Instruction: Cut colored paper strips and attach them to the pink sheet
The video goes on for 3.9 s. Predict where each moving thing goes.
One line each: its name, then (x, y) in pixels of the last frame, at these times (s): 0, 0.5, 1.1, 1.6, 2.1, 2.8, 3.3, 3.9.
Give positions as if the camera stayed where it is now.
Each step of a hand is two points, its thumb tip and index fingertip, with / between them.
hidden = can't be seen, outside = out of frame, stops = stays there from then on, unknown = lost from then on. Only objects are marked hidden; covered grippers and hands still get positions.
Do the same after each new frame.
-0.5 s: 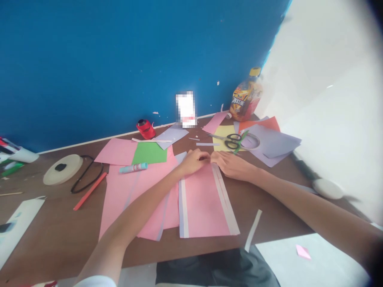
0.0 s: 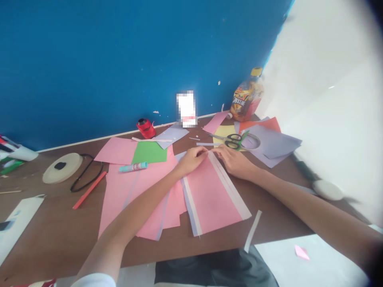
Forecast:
pink sheet with taped borders: (213, 195) (212, 195) (213, 195) (211, 171) (205, 156) (211, 170) (212, 182) (204, 173)
white tape backing strip: (229, 185) (228, 185) (230, 186) (230, 155) (249, 134) (251, 120) (247, 123) (247, 123)
short purple paper strip: (205, 144) (205, 144) (205, 144) hidden hidden hidden hidden (216, 146)
left hand: (208, 152)/(210, 155) (209, 153)/(211, 157) (211, 151)/(209, 157) (191, 139)/(192, 142) (179, 137)/(180, 140) (192, 142)/(194, 141) (201, 148)/(204, 146) (194, 144)/(193, 144)
right hand: (220, 157)/(212, 153) (216, 157)/(213, 157) (220, 160)/(219, 162) (243, 135)/(244, 138) (284, 124)/(282, 124) (253, 134)/(255, 123) (232, 140)/(227, 134) (222, 147)/(220, 147)

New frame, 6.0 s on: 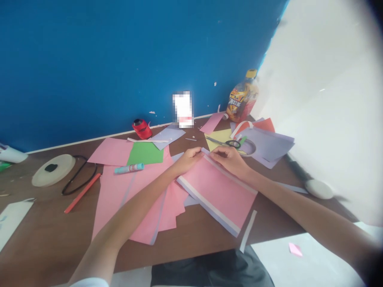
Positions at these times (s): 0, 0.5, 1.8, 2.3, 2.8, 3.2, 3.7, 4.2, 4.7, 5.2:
right hand: (211, 154)/(212, 160) (211, 155)/(213, 161) (211, 155)/(213, 161) (211, 157)/(213, 161) (213, 158)/(215, 164) (212, 159)/(215, 163) (213, 155)/(216, 162) (215, 159)/(216, 163) (215, 159)/(218, 164) (214, 160)/(219, 165)

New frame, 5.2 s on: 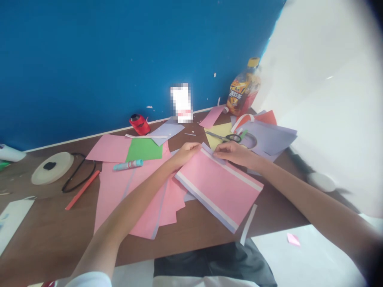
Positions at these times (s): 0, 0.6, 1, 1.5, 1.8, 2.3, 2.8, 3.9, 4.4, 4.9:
pink sheet with taped borders: (218, 187) (217, 188) (212, 191) (212, 189) stops

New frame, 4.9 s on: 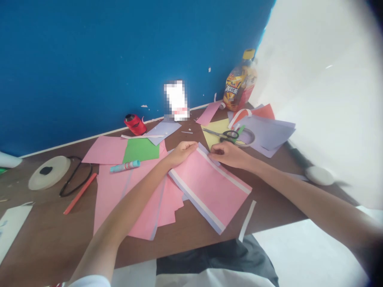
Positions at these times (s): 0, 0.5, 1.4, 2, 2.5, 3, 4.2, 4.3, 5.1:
pink sheet with taped borders: (210, 186) (209, 180) (213, 180) (212, 173) (221, 171) (219, 179) (211, 182) stops
short purple paper strip: (209, 154) (205, 149) (206, 153) (201, 145) (201, 149) (203, 157) (197, 154) stops
small lavender paper sheet: (163, 131) (163, 131) (163, 131) (163, 131) (163, 131) (163, 131) (167, 124) (167, 126) (176, 137)
left hand: (199, 144)/(195, 154) (196, 142)/(197, 149) (198, 143)/(200, 146) (198, 145)/(197, 142) (199, 152)/(190, 149) (196, 159)/(205, 154) (156, 123)/(156, 125) (158, 125)/(155, 126) (169, 128)/(163, 124)
right hand: (211, 156)/(219, 160) (209, 156)/(216, 158) (212, 153)/(214, 157) (215, 146)/(217, 151) (224, 138)/(224, 141) (231, 134)/(226, 130) (229, 136)/(220, 128) (228, 136)/(220, 129) (224, 137)/(221, 126)

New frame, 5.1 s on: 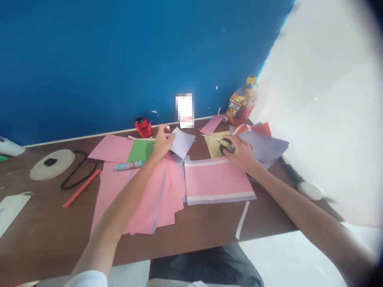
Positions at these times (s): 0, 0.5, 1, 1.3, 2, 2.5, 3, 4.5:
scissors: (225, 144) (228, 142) (231, 141) (230, 139) (229, 139) (232, 138) (222, 145) (219, 148)
small lavender paper sheet: (181, 143) (200, 157) (205, 150) (208, 145) (206, 155) (209, 159) (188, 131) (190, 134)
left hand: (175, 134)/(170, 130) (197, 137)/(190, 139) (185, 131)/(183, 140) (167, 133)/(164, 129) (197, 149)/(199, 145) (205, 162)/(203, 165) (192, 138)/(191, 133) (194, 141)/(191, 133)
right hand: (226, 148)/(224, 138) (221, 150)/(225, 142) (223, 153)/(227, 143) (224, 149)/(227, 141) (223, 152)/(224, 144) (225, 147)/(227, 139) (220, 154)/(220, 146) (217, 157)/(215, 151)

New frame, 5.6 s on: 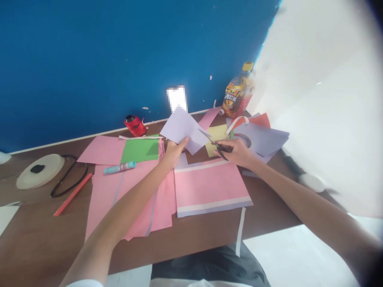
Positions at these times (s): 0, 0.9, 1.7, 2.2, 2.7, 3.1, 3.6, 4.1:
small lavender paper sheet: (184, 131) (192, 136) (192, 136) (197, 142) (199, 143) (198, 144) (197, 142) (172, 128)
left hand: (189, 138)/(184, 129) (194, 145)/(191, 137) (195, 145)/(193, 141) (199, 148)/(197, 144) (200, 150)/(198, 146) (201, 151)/(199, 147) (198, 149)/(197, 144) (168, 128)/(185, 133)

